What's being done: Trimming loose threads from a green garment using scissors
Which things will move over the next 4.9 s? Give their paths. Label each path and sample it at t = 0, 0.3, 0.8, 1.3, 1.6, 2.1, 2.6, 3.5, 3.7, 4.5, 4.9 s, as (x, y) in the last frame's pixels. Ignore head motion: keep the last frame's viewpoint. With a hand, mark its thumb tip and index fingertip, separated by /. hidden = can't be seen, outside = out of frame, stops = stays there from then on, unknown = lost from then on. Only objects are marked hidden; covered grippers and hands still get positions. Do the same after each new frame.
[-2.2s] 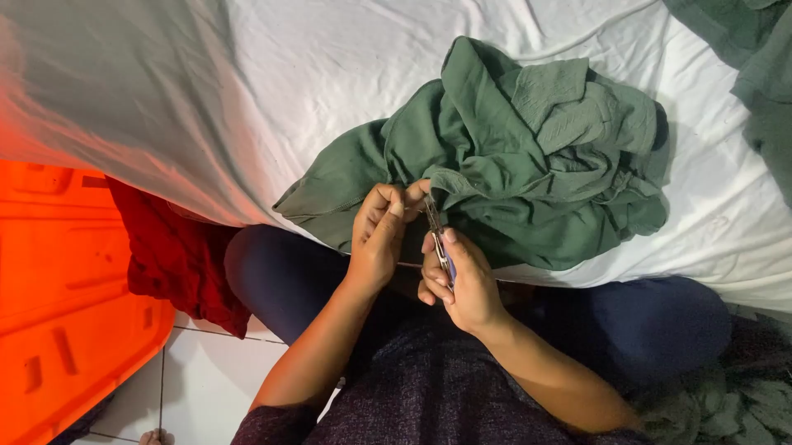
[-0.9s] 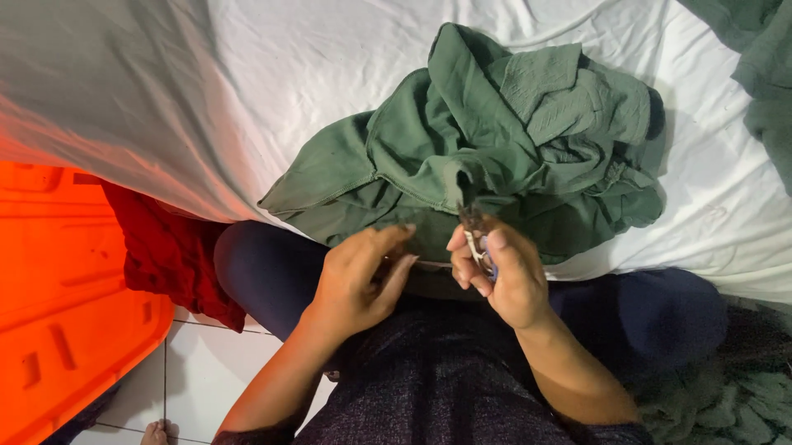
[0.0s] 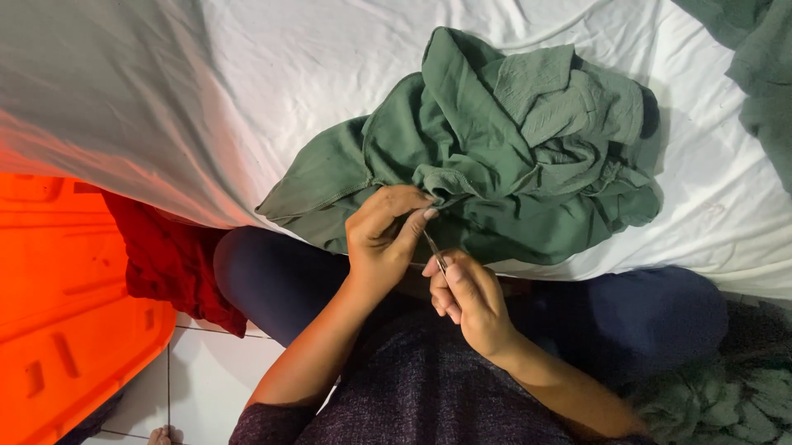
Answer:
green shirt: (483, 153) (481, 152) (482, 150) (483, 150) (482, 150) (483, 151) (481, 152) (476, 160) (473, 163) (432, 143) (438, 149)
purple-handled thread snips: (438, 256) (439, 258) (438, 254) (436, 241) (436, 234) (440, 237) (446, 242) (526, 194) (553, 199) (629, 125) (512, 141)
left hand: (430, 207)/(429, 197) (426, 208)/(425, 203) (418, 212)/(420, 219) (418, 214)/(424, 225) (422, 216)/(429, 225) (419, 212)/(420, 221) (414, 215)/(410, 220) (440, 232)/(450, 171) (419, 192)/(440, 165) (239, 61)/outside (442, 79)/(457, 36)
right hand: (452, 269)/(425, 276) (451, 260)/(422, 269) (448, 248)/(417, 264) (446, 240)/(422, 257) (446, 232)/(423, 251) (448, 230)/(425, 255) (459, 233)/(432, 258) (512, 194)/(520, 174) (523, 190)/(530, 180) (614, 109)/(640, 90) (505, 142)/(510, 118)

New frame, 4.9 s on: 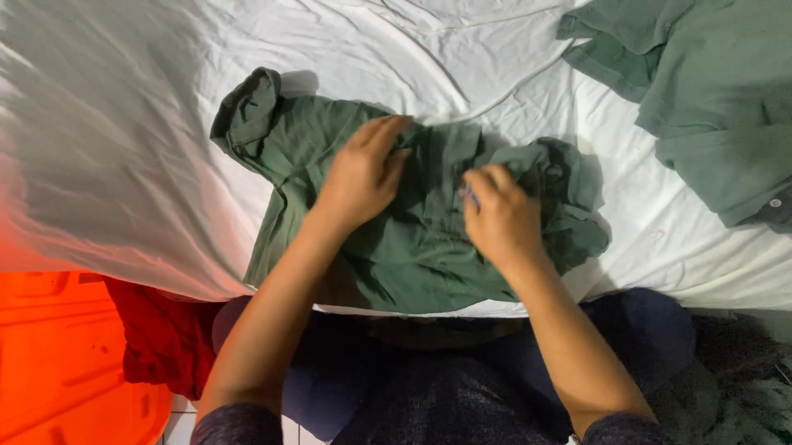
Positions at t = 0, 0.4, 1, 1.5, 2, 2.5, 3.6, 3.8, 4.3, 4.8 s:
purple-handled thread snips: (470, 195) (472, 246) (523, 223) (464, 123) (485, 125) (511, 209) (535, 179) (533, 148) (551, 209) (494, 247)
left hand: (401, 154)/(407, 121) (427, 138)/(427, 138) (401, 149)/(405, 140) (419, 148)/(424, 135) (412, 139)/(423, 134) (388, 132)/(390, 122) (337, 220)/(323, 201) (317, 187)/(309, 191) (313, 228)/(332, 251) (322, 257)/(338, 256)
right hand: (464, 196)/(465, 177) (474, 236)/(468, 236) (508, 198)/(509, 209) (453, 149)/(457, 137) (454, 119)/(454, 121) (470, 205)/(469, 221) (500, 186)/(514, 178) (509, 152)/(515, 160) (539, 211)/(523, 207) (494, 250)/(474, 227)

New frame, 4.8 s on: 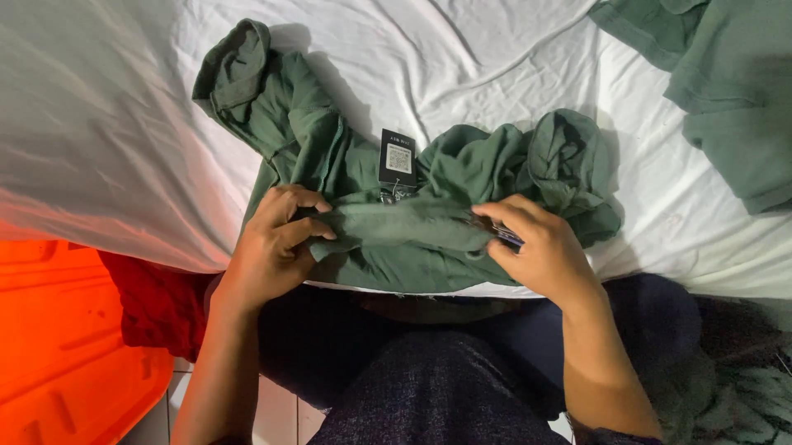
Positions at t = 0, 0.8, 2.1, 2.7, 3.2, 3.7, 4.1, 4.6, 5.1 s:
green shirt: (402, 200) (400, 203) (422, 138) (410, 116) (412, 118) (403, 119) (411, 121) (404, 115) (404, 113)
purple-handled thread snips: (497, 230) (527, 232) (575, 124) (505, 201) (529, 145) (468, 151) (491, 282) (476, 175) (486, 146)
left hand: (314, 235)/(331, 235) (307, 247)/(336, 250) (322, 144)/(314, 143) (345, 178)/(351, 179) (347, 138)/(343, 140) (410, 163)/(410, 142) (414, 149)/(413, 148) (389, 314)/(373, 297) (453, 289)/(435, 297)
right hand: (498, 232)/(477, 209) (529, 241)/(520, 222) (524, 127)/(551, 121) (509, 199)/(510, 196) (529, 140)/(533, 131) (452, 142)/(460, 141) (464, 281)/(469, 286) (454, 184)/(465, 155) (470, 150)/(480, 137)

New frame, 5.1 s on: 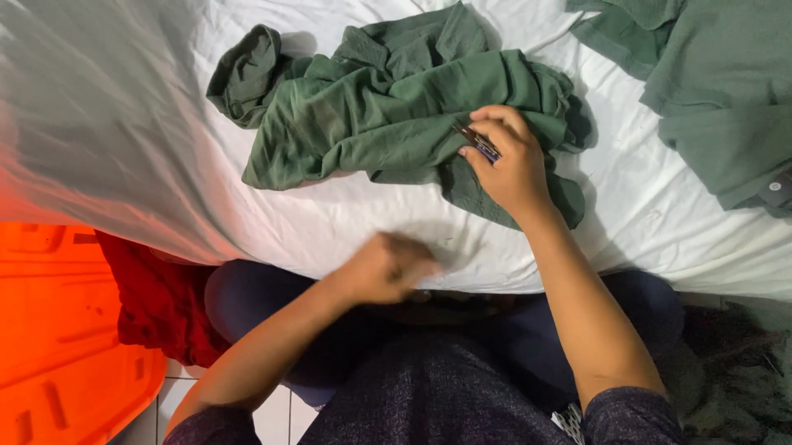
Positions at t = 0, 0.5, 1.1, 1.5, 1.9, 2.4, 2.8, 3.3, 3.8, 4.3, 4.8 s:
green shirt: (402, 111) (409, 105) (403, 100) (406, 105) (405, 116) (402, 119) (404, 119) (427, 120) (416, 131) (417, 140) (430, 136)
purple-handled thread snips: (478, 142) (493, 151) (476, 153) (450, 193) (451, 205) (430, 193) (466, 258) (635, 118) (567, 161) (507, 145) (627, 129)
left hand: (446, 271)/(429, 282) (369, 125)/(369, 113) (380, 155)/(371, 145) (348, 148)/(346, 157) (356, 185)/(360, 184) (352, 188)/(365, 174) (350, 177)/(362, 175) (248, 56)/(242, 69) (314, 189)/(315, 149) (347, 174)/(344, 157) (324, 172)/(303, 99)
right hand: (463, 146)/(471, 134) (490, 151)/(499, 138) (450, 163)/(482, 140) (456, 184)/(461, 183) (455, 198)/(451, 201) (422, 193)/(425, 185) (448, 259)/(455, 250) (608, 99)/(628, 85) (536, 156)/(538, 149) (500, 147)/(507, 133) (592, 112)/(629, 103)

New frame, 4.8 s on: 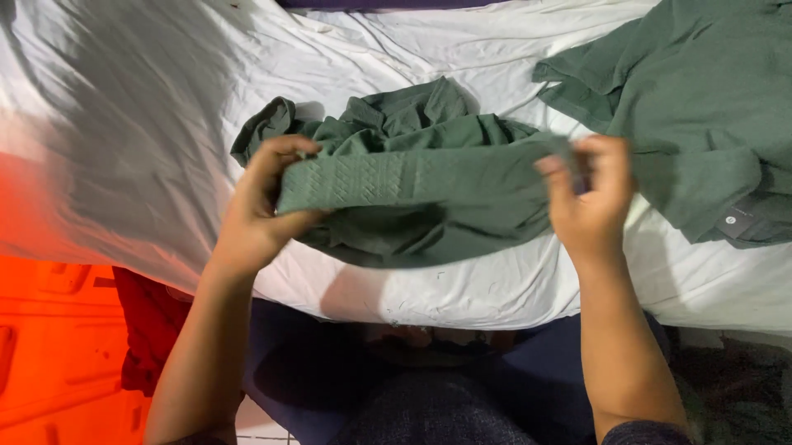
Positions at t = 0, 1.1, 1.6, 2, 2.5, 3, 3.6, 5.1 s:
green shirt: (415, 179) (399, 146) (401, 152) (414, 164) (404, 175) (396, 202) (394, 200) (376, 168)
purple-handled thread snips: (577, 171) (439, 164) (488, 187) (464, 173) (509, 98) (462, 246) (445, 183) (499, 188)
left hand: (328, 209)/(313, 151) (383, 178)/(389, 124) (345, 83)/(349, 89) (372, 97)/(385, 109) (321, 108)/(302, 96) (371, 261)/(366, 264) (344, 213)/(333, 171) (229, 141)/(252, 132)
right hand: (547, 158)/(575, 151) (424, 173)/(441, 133) (496, 200)/(496, 154) (443, 168)/(465, 123) (489, 102)/(506, 85) (458, 251)/(456, 241) (436, 180)/(446, 182) (477, 191)/(492, 178)

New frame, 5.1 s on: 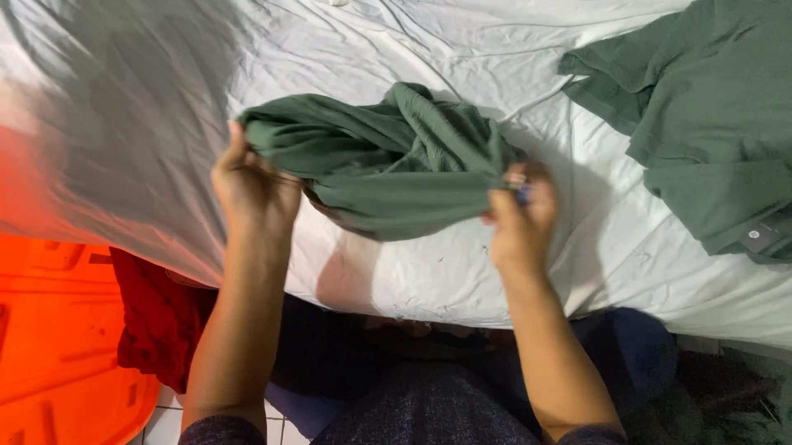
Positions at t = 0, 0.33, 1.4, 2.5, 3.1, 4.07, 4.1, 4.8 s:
green shirt: (390, 161) (410, 164) (425, 173) (432, 183) (423, 184) (380, 119) (373, 116) (394, 160)
purple-handled thread snips: (519, 189) (571, 200) (429, 303) (546, 155) (489, 189) (628, 64) (642, 51) (484, 157)
left hand: (235, 122)/(259, 114) (263, 157)/(246, 148) (336, 177)/(341, 177) (371, 184)/(367, 155) (343, 165)/(351, 152) (255, 45)/(286, 59) (247, 46)/(281, 58) (287, 156)/(262, 142)
right hand: (494, 191)/(512, 178) (546, 210)/(557, 204) (408, 304)/(408, 309) (524, 151)/(541, 145) (474, 187)/(484, 180) (569, 78)/(596, 66) (586, 66)/(612, 54) (464, 151)/(469, 152)

